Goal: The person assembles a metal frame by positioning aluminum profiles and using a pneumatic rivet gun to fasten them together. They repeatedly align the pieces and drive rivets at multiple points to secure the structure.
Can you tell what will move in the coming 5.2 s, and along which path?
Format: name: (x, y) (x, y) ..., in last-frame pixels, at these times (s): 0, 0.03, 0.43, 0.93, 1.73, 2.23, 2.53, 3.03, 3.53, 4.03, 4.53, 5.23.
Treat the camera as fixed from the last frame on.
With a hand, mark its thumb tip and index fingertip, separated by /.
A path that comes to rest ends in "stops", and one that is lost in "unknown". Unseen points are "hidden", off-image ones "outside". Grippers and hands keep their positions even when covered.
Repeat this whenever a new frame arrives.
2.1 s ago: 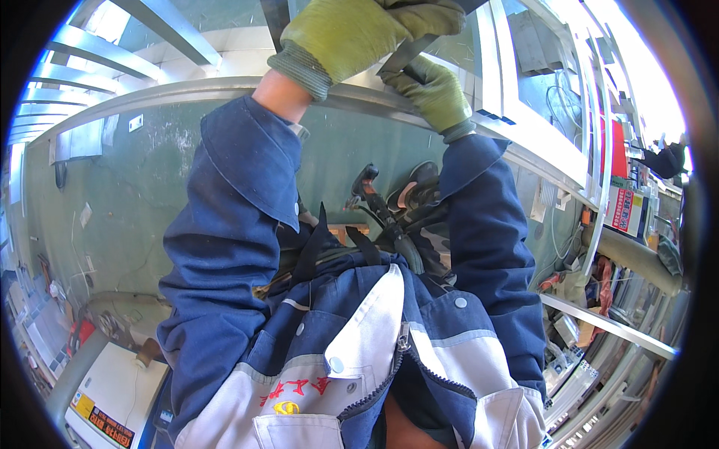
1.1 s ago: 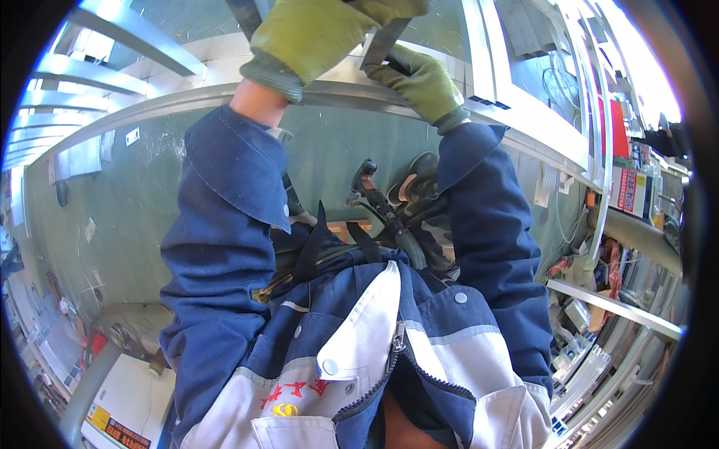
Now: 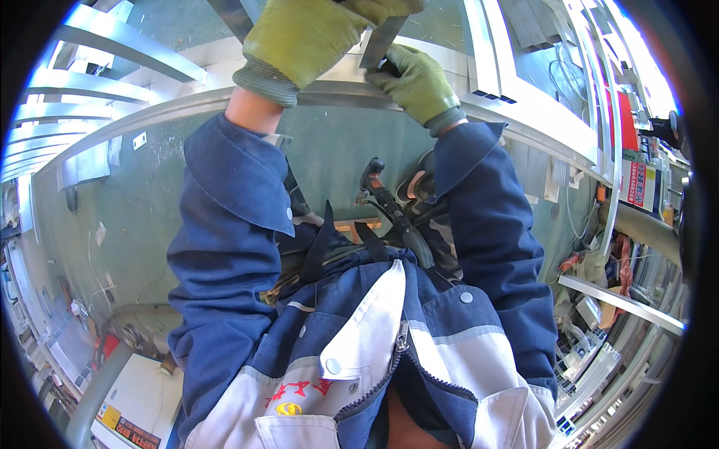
rectangular metal tube: (382, 40) (381, 41) (380, 41) (379, 42) (379, 43) (379, 42) (376, 44) (369, 40) outside outside outside (375, 41)
left hand: (392, 2)/outside (392, 1)/outside (388, 1)/outside outside (394, 1)/outside (387, 2)/outside (389, 1)/outside outside (381, 6)/outside (373, 9)/outside (388, 4)/outside (390, 7)/outside
right hand: (368, 76)/(370, 54) (368, 76)/(370, 55) (367, 76)/(368, 54) (366, 76)/(369, 54) (371, 76)/(371, 52) (369, 80)/(368, 50) (365, 82)/(368, 50) (362, 79)/(373, 35) (368, 84)/(378, 33) (378, 82)/(378, 35) (381, 80)/(379, 37) (363, 79)/(371, 46)

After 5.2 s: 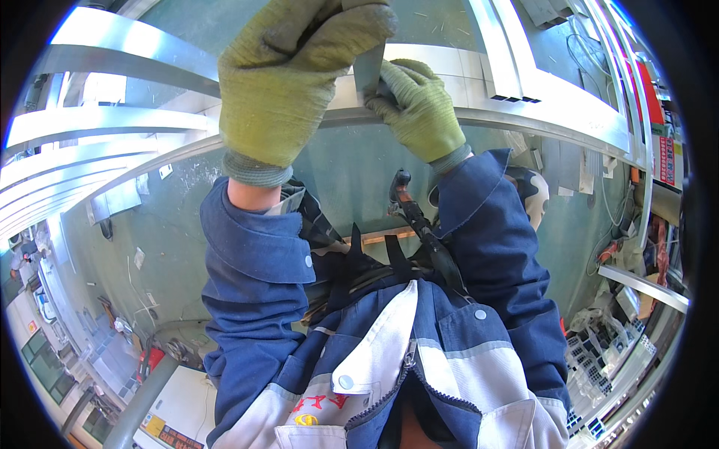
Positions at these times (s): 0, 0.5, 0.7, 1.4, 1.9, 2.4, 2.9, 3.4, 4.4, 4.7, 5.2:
rectangular metal tube: (368, 61) (367, 61) (367, 62) (367, 63) (370, 65) outside outside outside hidden hidden hidden
dark pistol-grip welding gun: (404, 199) (404, 199) (404, 199) (404, 199) (404, 199) (401, 189) (394, 189) (389, 165) (520, 186) (504, 155) (494, 145)
left hand: (368, 27)/outside (371, 26)/outside (371, 26)/outside (353, 26)/outside (375, 26)/outside (358, 32)/outside (363, 34)/outside (358, 29)/outside (348, 31)/outside stops
right hand: (369, 98)/(370, 61) (368, 98)/(369, 61) (368, 97)/(370, 61) (368, 98)/(370, 61) (425, 139)/(419, 109) (394, 207)/(401, 197) (387, 205)/(391, 200) (383, 183)/(380, 183) (526, 209)/(501, 174) (512, 170)/(478, 149) (495, 160)/(465, 158)

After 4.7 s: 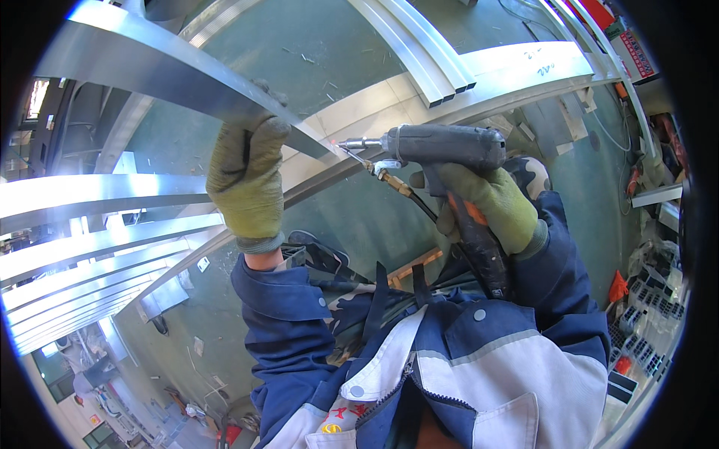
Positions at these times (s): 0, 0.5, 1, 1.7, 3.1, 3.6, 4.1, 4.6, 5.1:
rectangular metal tube: (157, 65) (159, 66) (164, 67) (173, 67) (225, 62) (261, 141) (265, 154) (243, 182) hidden
dark pistol-grip welding gun: (445, 155) (430, 151) (425, 150) (418, 155) (439, 184) (412, 219) (331, 256) (282, 257) (281, 250)
left hand: (277, 124)/(250, 97) (280, 127)/(256, 101) (278, 126)/(248, 98) (277, 124)/(255, 101) (285, 119)/(267, 95) (210, 27)/outside outside (183, 1)/outside (158, 22)/(199, 59)
right hand: (451, 166)/(427, 161) (432, 165)/(419, 174) (425, 168)/(410, 168) (421, 174)/(405, 165) (447, 194)/(429, 180) (461, 209)/(442, 191) (377, 278)/(373, 223) (336, 285)/(335, 206) (331, 279)/(333, 207)

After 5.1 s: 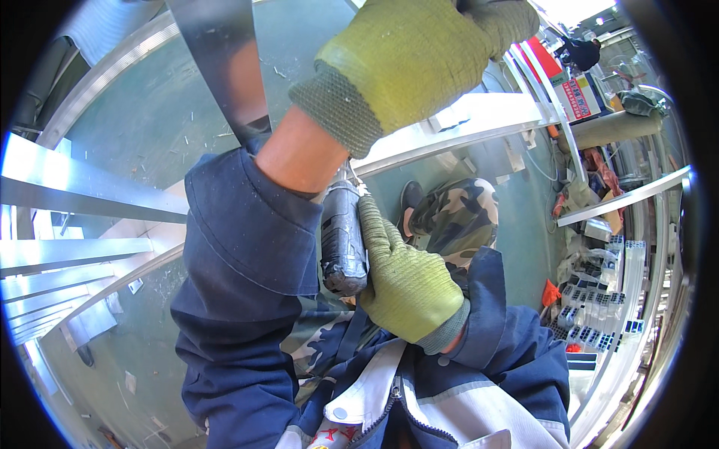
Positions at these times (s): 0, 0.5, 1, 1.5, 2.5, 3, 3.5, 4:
rectangular metal tube: hidden hidden hidden hidden outside (416, 22) stops
dark pistol-grip welding gun: (343, 238) (345, 239) (340, 241) (344, 244) (417, 221) (397, 219) (409, 210) (402, 213)
rectangular metal tube: (425, 71) (425, 71) (425, 71) (425, 71) (425, 71) (425, 71) (394, 52) (398, 36)
left hand: (546, 19)/(490, 28) (543, 24)/(504, 22) (539, 21)/(515, 15) (534, 21)/(515, 16) (415, 55)/(425, 15) (414, 112)/(395, 90) (406, 95)/(367, 85) (401, 85)/(377, 66)
right hand: (364, 279)/(375, 203) (364, 279)/(375, 201) (360, 281)/(372, 202) (367, 284)/(378, 211) (418, 246)/(428, 210) (400, 230)/(397, 216) (413, 219)/(408, 211) (408, 223)/(402, 219)

